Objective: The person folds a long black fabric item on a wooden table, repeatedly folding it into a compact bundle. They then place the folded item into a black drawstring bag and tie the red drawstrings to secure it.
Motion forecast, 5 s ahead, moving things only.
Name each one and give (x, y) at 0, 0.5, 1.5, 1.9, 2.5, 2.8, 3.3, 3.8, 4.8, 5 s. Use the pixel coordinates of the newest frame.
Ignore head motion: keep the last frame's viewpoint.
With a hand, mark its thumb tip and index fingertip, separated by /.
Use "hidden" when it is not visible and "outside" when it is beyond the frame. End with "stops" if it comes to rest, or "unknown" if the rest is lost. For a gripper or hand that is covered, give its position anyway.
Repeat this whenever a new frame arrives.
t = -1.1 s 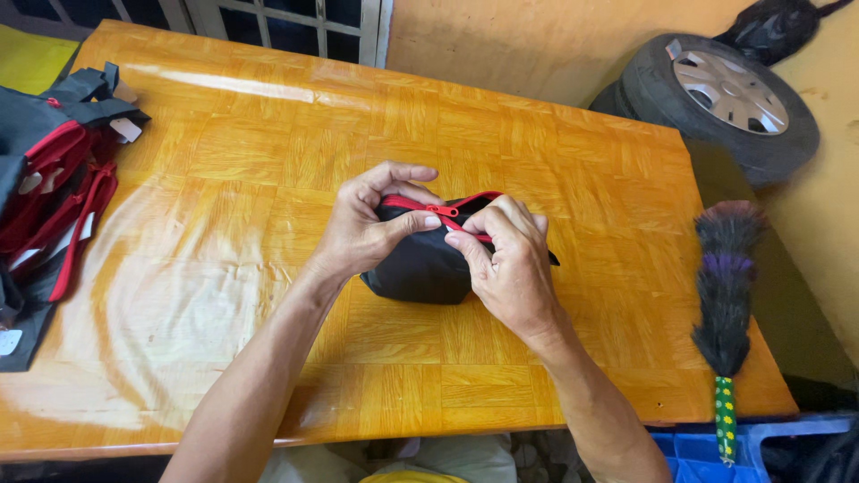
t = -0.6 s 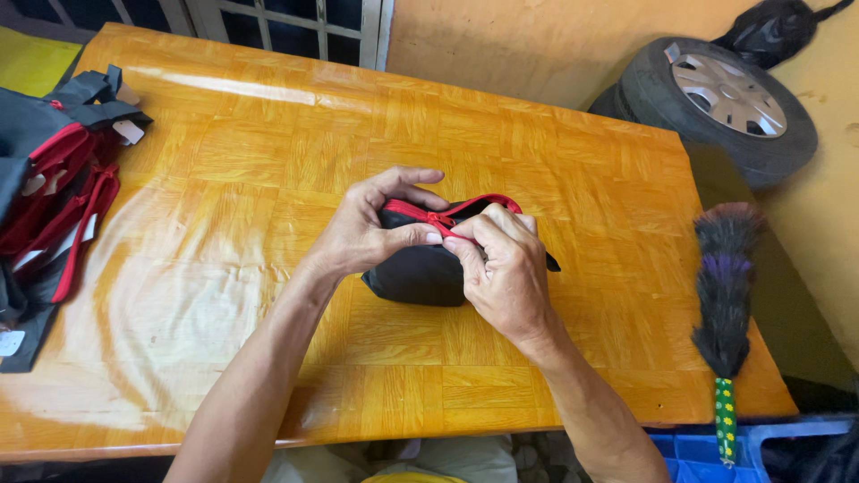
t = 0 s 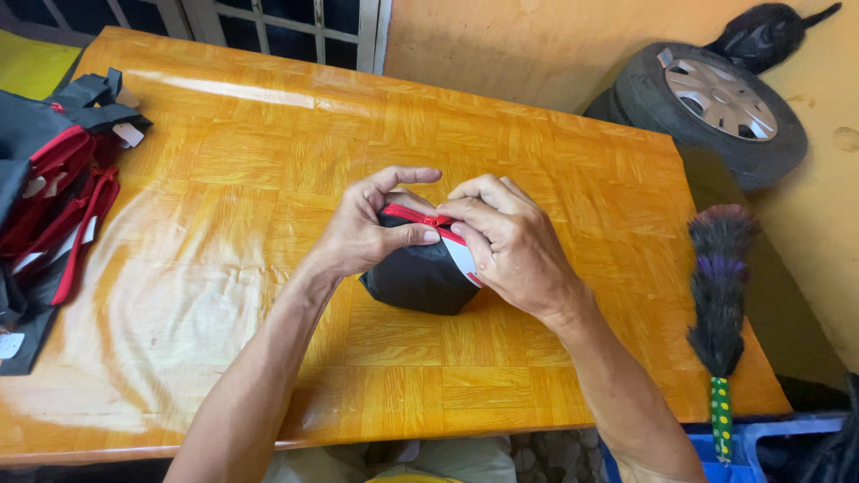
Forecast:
black pouch with red zipper: (425, 266) (423, 266) (427, 260) (427, 259) (424, 265) (421, 267) (433, 260) (439, 254) (446, 218) (448, 214)
left hand: (442, 246)/(442, 179) (442, 237)/(443, 202) (426, 220)/(421, 199) (421, 206)/(410, 186) (433, 222)/(438, 206) (433, 227)/(386, 188) (438, 227)/(388, 176) (434, 194)/(422, 204) (449, 222)/(429, 217) (449, 219)/(432, 216)
right hand: (451, 219)/(437, 211) (463, 211)/(447, 214) (525, 224)/(502, 225) (539, 238)/(519, 234) (423, 225)/(432, 189) (422, 230)/(431, 188) (470, 206)/(451, 224) (479, 190)/(461, 211) (464, 224)/(456, 217) (474, 218)/(461, 215)

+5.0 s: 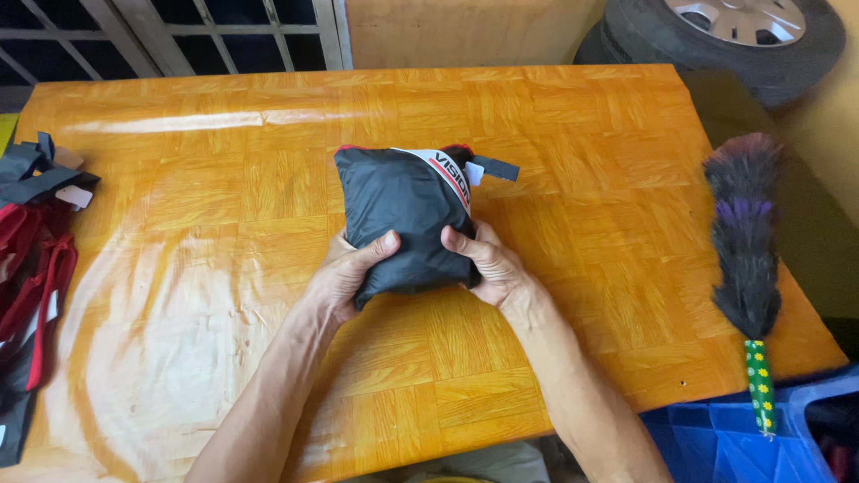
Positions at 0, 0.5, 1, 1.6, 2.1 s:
black pouch with red zipper: (408, 220) (434, 226) (412, 234) (416, 245) (411, 249)
left hand: (408, 227)/(396, 223) (396, 217)/(353, 195) (375, 216)/(395, 219) (388, 196)/(382, 209) (402, 250)/(397, 207)
right hand: (432, 222)/(424, 217) (520, 179)/(440, 186) (417, 221)/(475, 176) (427, 213)/(460, 190) (400, 243)/(412, 205)

